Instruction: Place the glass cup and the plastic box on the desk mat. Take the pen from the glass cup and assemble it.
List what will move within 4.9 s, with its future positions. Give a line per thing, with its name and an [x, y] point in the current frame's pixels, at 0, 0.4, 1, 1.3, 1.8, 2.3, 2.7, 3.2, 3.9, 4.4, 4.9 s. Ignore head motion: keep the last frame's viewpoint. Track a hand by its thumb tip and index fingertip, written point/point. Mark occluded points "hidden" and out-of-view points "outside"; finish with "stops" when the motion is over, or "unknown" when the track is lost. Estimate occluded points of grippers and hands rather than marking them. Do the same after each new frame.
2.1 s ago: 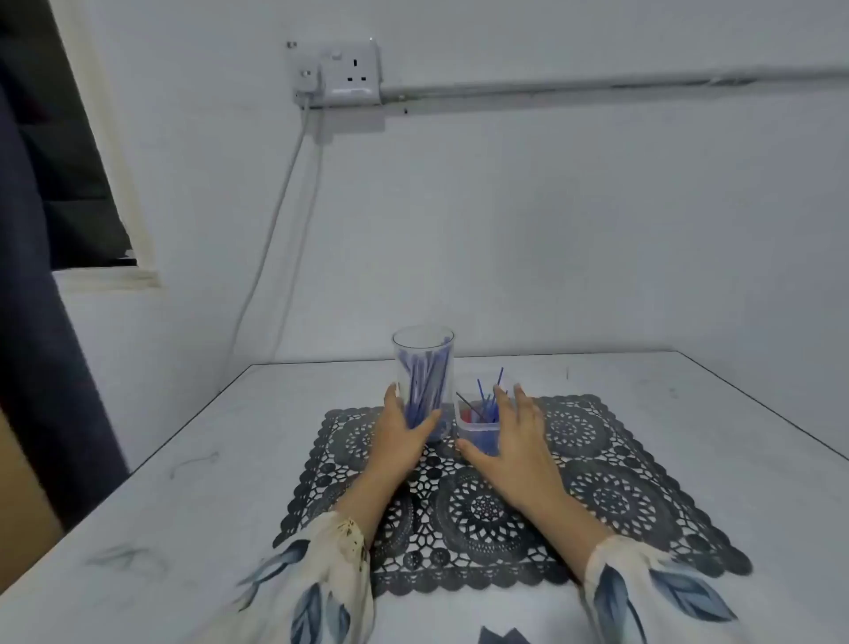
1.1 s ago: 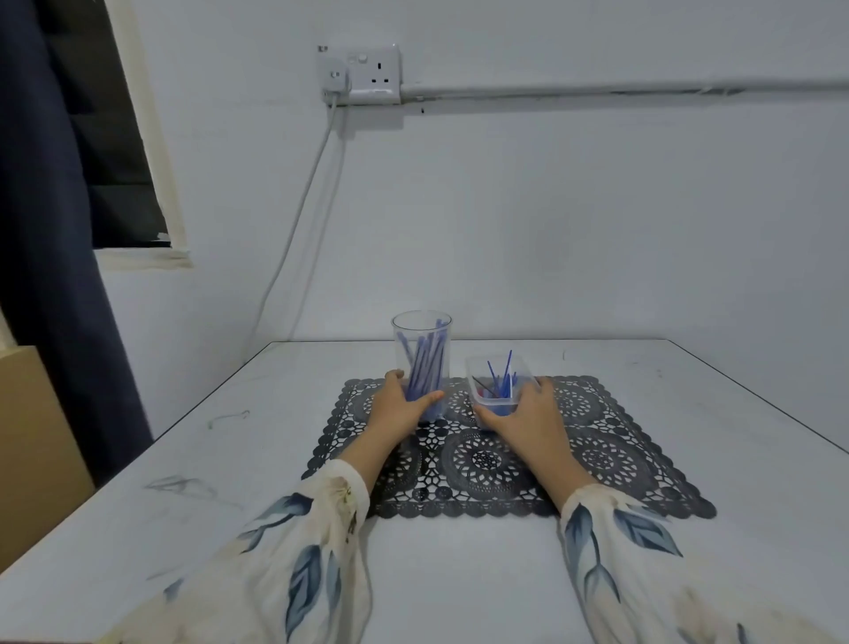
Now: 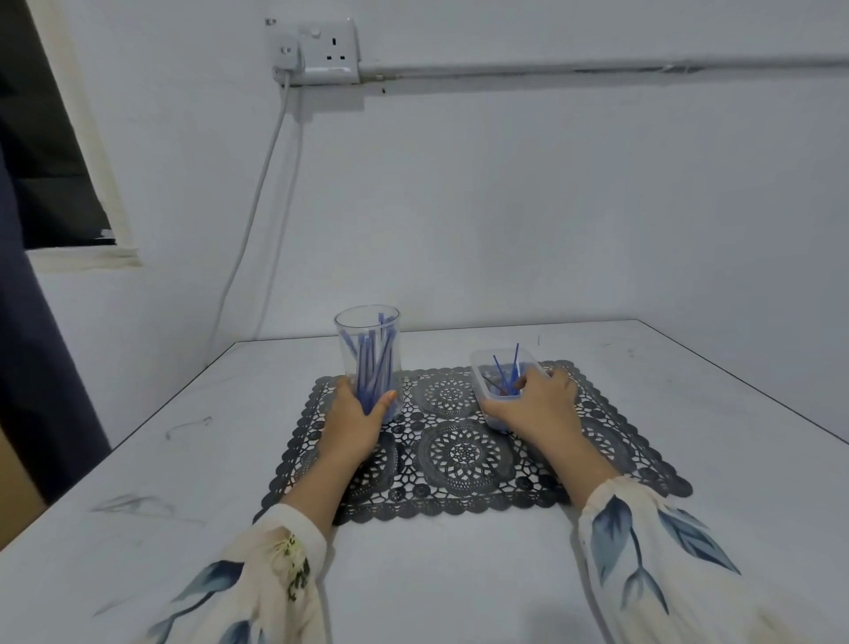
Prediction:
clear glass cup: [370, 361] [353, 360] [349, 342] stops
clear plastic box: [508, 381] [513, 378] [523, 370] [522, 368] [516, 356] stops
clear pen with blue cap: hidden hidden hidden hidden hidden hidden [337, 348] [370, 269] [413, 366] [415, 378] [423, 395]
left hand: [392, 389]/[361, 379] [368, 386]/[325, 372] [348, 391]/[327, 390] [351, 388]/[328, 394] [368, 399]/[316, 378] [363, 398]/[321, 383] [362, 398]/[322, 384] [358, 352]/[300, 318] [394, 374]/[399, 364] [416, 379]/[410, 380] [419, 388]/[413, 419]
right hand: [482, 397]/[513, 390] [479, 385]/[515, 388] [497, 383]/[527, 379] [499, 383]/[527, 379] [412, 307]/[403, 291] [342, 327]/[327, 324] [335, 311]/[323, 310] [414, 243]/[407, 227] [452, 367]/[440, 351] [462, 389]/[446, 362] [467, 404]/[450, 383]

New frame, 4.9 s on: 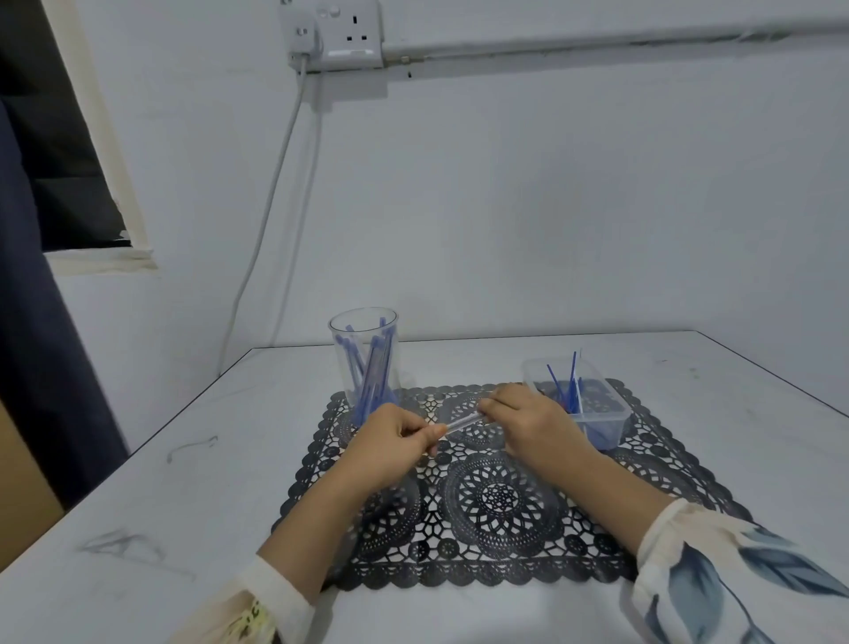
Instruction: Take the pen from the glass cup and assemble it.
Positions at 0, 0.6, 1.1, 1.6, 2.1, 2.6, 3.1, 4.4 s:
clear pen with blue cap: [451, 425] [440, 427] [419, 421] [417, 418] [417, 417] [408, 413] [405, 413] [411, 418]
small blue pen end plug: hidden hidden hidden hidden hidden [470, 383] [454, 466] [456, 482]
left hand: [446, 418]/[439, 457] [439, 408]/[407, 448] [441, 413]/[405, 436] [437, 414]/[392, 437] [435, 413]/[394, 435] [425, 406]/[389, 424] [424, 404]/[385, 428] [438, 410]/[399, 430]
right hand: [502, 435]/[483, 411] [478, 425]/[463, 410] [474, 426]/[452, 399] [484, 422]/[461, 410] [485, 417]/[461, 403] [483, 391]/[460, 377] [454, 457]/[444, 455] [457, 411]/[439, 401]

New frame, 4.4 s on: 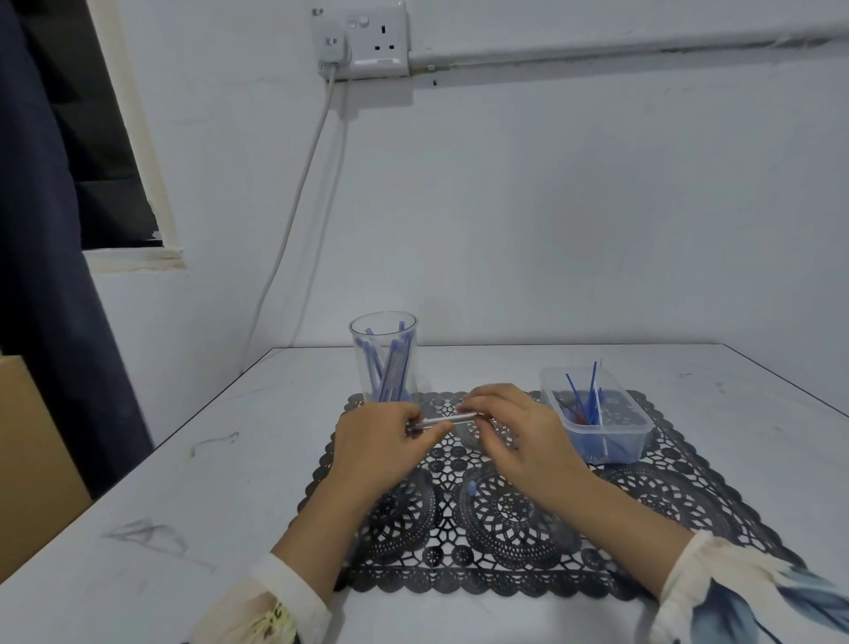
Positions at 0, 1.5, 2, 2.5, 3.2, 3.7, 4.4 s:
thin pen refill: [479, 416] [531, 409] hidden hidden hidden hidden hidden
thin dark pen refill: hidden hidden hidden hidden hidden [563, 386] [522, 356]
right hand: [475, 417]/[457, 406] [535, 408]/[525, 414] [533, 425]/[527, 431] [586, 372]/[563, 379] [577, 411]/[568, 405] [572, 406]/[568, 389] [538, 385]/[513, 368]

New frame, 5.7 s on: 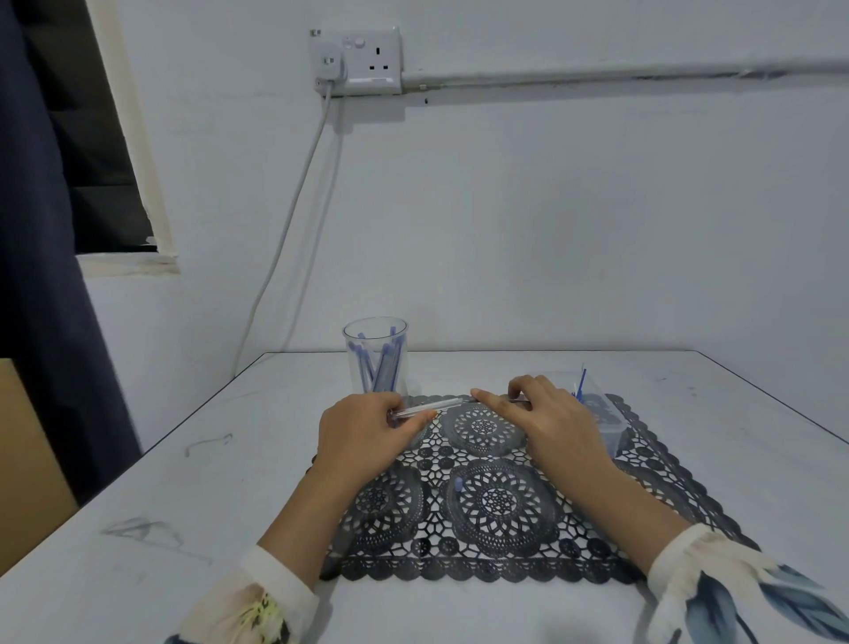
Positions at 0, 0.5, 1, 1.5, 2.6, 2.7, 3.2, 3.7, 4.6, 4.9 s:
clear pen with blue cap: [415, 410] [416, 410] [423, 419] [423, 420] [431, 416] [421, 411] [406, 388] [413, 413] [439, 419] [440, 420]
small blue pen end plug: [458, 483] [458, 483] [458, 483] [458, 483] [458, 483] [458, 483] [457, 480] [485, 427] [486, 415] [486, 415]
thin dark pen refill: [508, 401] [509, 399] [494, 408] [479, 413] [452, 410] hidden hidden hidden hidden hidden
left hand: [432, 403]/[400, 424] [435, 403]/[405, 422] [450, 414]/[416, 430] [453, 415]/[417, 421] [450, 414]/[423, 435] [436, 409]/[414, 427] [403, 390]/[403, 388] [409, 415]/[414, 399] [429, 422]/[434, 405] [430, 422]/[436, 404]
right hand: [517, 426]/[482, 387] [520, 412]/[483, 385] [512, 423]/[476, 395] [497, 415]/[515, 407] [503, 440]/[464, 398] [496, 441]/[463, 413] [456, 473]/[442, 462] [485, 430]/[475, 420] [486, 422]/[480, 405] [486, 423]/[479, 405]

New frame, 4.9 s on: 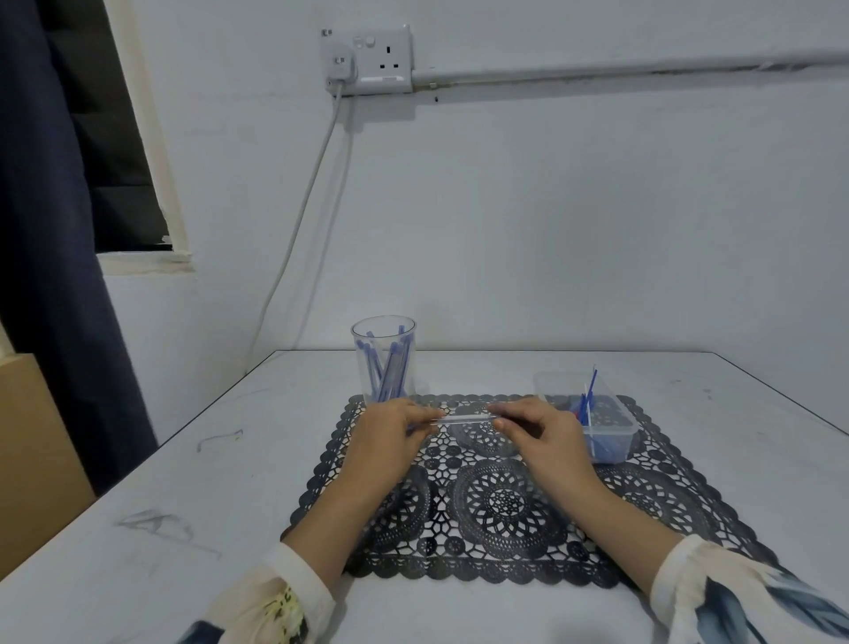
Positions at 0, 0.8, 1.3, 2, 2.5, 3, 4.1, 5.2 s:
clear pen with blue cap: [447, 420] [454, 417] [454, 416] [454, 417] [451, 419] [449, 418] [335, 407] hidden
left hand: [437, 421]/[443, 403] [442, 420]/[449, 401] [444, 421]/[450, 402] [446, 422]/[451, 404] [443, 425]/[448, 410] [438, 428]/[445, 414] [333, 416]/[332, 410] [342, 374]/[347, 368]
right hand: [494, 423]/[486, 405] [504, 402]/[493, 413] [502, 405]/[493, 426] [501, 407]/[498, 427] [496, 412]/[497, 438] [491, 412]/[503, 451] [449, 499]/[440, 444] [446, 499]/[440, 448]

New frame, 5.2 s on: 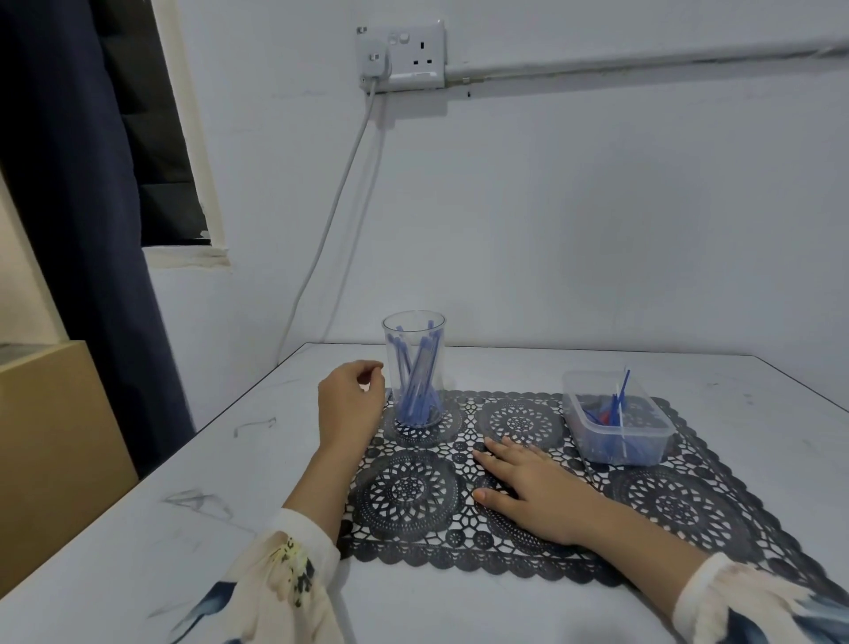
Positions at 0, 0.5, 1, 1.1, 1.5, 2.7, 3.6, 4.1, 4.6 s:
clear pen with blue cap: hidden hidden hidden hidden [417, 321] [446, 437] [472, 427] [473, 431] [470, 435]
left hand: [373, 366]/[377, 361] [407, 310]/[410, 312] [402, 341]/[400, 326] [406, 341]/[402, 322] [425, 279]/[411, 288] [476, 439]/[478, 430] [484, 431]/[478, 416] [482, 430]/[477, 417] [474, 412]/[458, 438]
right hand: [475, 493]/[468, 443] [483, 494]/[468, 443] [483, 493]/[469, 443] [482, 493]/[468, 443] [483, 495]/[469, 445] [494, 446]/[486, 410] [520, 439]/[513, 431] [531, 451]/[517, 435] [508, 437]/[501, 429]

